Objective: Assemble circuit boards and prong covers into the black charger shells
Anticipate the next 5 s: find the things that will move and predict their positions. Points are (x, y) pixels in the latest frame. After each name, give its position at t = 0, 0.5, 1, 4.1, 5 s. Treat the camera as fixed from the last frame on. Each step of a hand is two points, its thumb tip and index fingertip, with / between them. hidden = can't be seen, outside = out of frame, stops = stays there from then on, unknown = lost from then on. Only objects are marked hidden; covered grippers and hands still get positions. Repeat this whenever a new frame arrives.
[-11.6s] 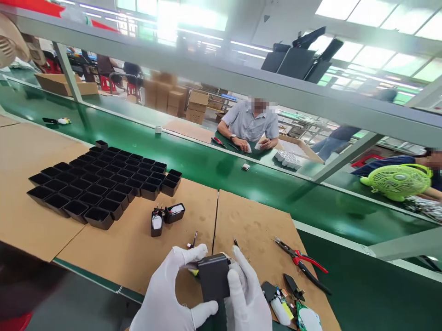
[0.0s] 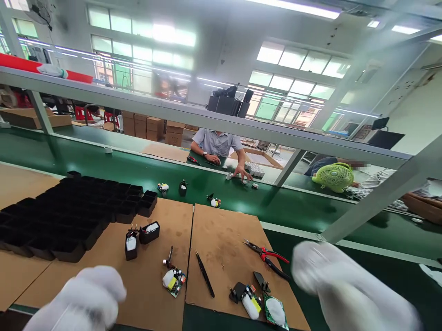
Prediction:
black charger shell: (131, 248) (128, 243) (125, 298) (183, 317) (177, 319)
red-handled pliers: (264, 255) (262, 248) (263, 253) (218, 318) (214, 321)
circuit board with white glue: (131, 243) (129, 242) (126, 300) hidden hidden
black prong cover: (132, 232) (128, 231) (125, 276) (193, 297) (187, 296)

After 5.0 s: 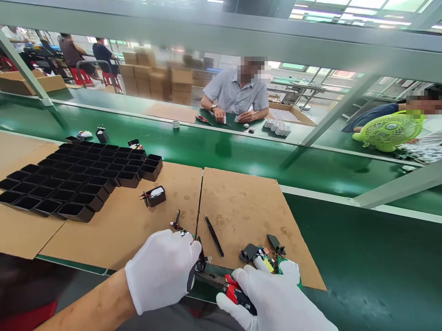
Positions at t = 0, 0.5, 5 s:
red-handled pliers: (229, 288) (228, 286) (242, 280)
left hand: (184, 258)/(187, 263) (185, 255)/(188, 259) (175, 281)/(203, 259)
right hand: (222, 290)/(244, 300) (222, 288)/(242, 296) (233, 283)/(250, 275)

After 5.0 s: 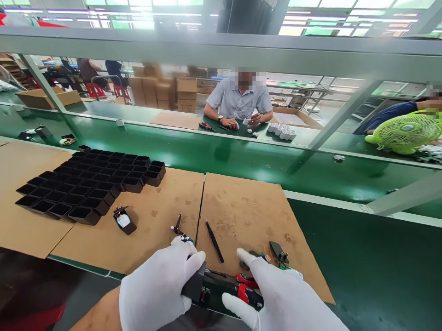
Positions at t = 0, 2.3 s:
black charger shell: (194, 283) (160, 238)
red-handled pliers: (240, 286) (287, 210)
left hand: (173, 284)/(200, 263) (176, 237)/(167, 222)
right hand: (231, 289)/(248, 281) (276, 208)/(290, 218)

